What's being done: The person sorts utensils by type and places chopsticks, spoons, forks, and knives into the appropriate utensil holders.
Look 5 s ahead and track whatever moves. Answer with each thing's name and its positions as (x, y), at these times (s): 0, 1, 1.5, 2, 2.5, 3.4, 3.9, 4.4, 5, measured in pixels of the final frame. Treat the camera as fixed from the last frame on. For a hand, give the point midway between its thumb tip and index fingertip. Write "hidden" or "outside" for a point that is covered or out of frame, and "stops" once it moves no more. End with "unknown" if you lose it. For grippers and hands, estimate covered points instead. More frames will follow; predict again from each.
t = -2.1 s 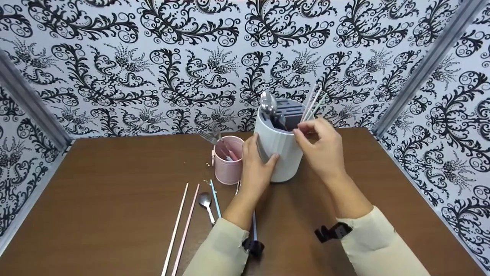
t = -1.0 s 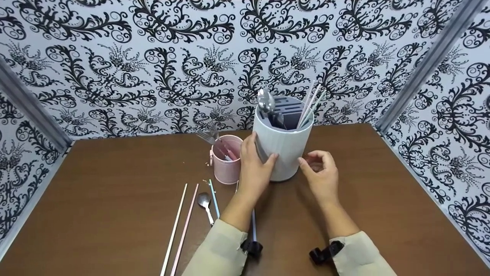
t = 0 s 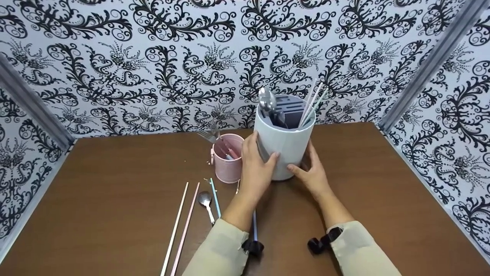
periwinkle blue chopstick: (255, 222) (255, 222) (255, 222) (258, 227) (261, 231) (273, 187) (280, 115) (287, 80) (308, 86)
left hand: (268, 144) (266, 172) (258, 204) unknown

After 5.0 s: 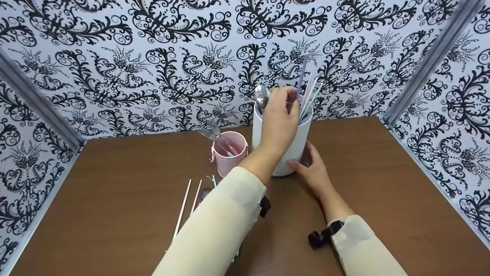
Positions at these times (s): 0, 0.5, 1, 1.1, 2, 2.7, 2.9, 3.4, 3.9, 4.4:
periwinkle blue chopstick: (301, 82) (313, 83) (311, 92) (310, 93) (308, 110) stops
left hand: (299, 98) (306, 98) (305, 99) (306, 100) (304, 113) (295, 138) (288, 147) (280, 168) (265, 168) (263, 175)

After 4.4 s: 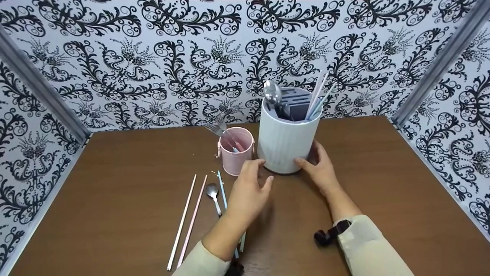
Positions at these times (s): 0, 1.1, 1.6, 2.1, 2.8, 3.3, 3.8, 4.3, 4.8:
pale green chopstick: (243, 242) (243, 242) (256, 207) (257, 208) (256, 210) (257, 205) (262, 196) (270, 176) (269, 136)
left hand: (270, 172) (261, 194) (254, 203) (256, 207) (260, 211) (261, 201) (265, 193) (271, 177) (274, 140)

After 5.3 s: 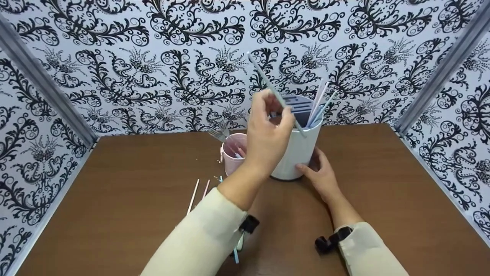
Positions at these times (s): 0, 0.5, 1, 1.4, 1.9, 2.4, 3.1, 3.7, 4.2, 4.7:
pale green chopstick: (278, 96) (291, 86) (310, 87) (319, 87) (316, 96) hidden hidden hidden hidden hidden
left hand: (287, 106) (298, 95) (307, 106) (312, 109) (313, 111) (315, 115) (305, 133) (285, 165) (272, 176) (259, 172)

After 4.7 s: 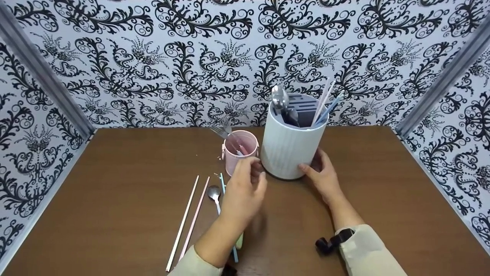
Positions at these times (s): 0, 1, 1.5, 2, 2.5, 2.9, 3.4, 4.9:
green-handled fork: (240, 241) (240, 241) (240, 241) (241, 217) (240, 221) (232, 207) (224, 190) (228, 142)
left hand: (263, 170) (249, 189) (247, 202) (244, 207) (244, 209) (236, 199) (226, 180) (228, 141)
right hand: (308, 158) (311, 157) (307, 150) (263, 152) (254, 155) (258, 152) (253, 156) (251, 158)

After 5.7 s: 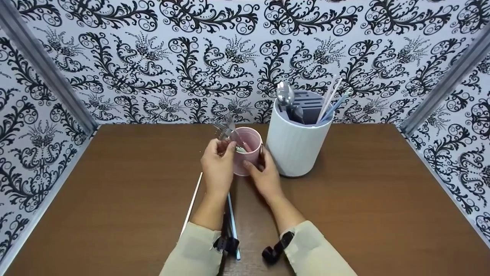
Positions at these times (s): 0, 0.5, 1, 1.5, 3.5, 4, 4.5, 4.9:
left hand: (232, 146) (230, 147) (227, 148) (228, 149) (232, 201) unknown

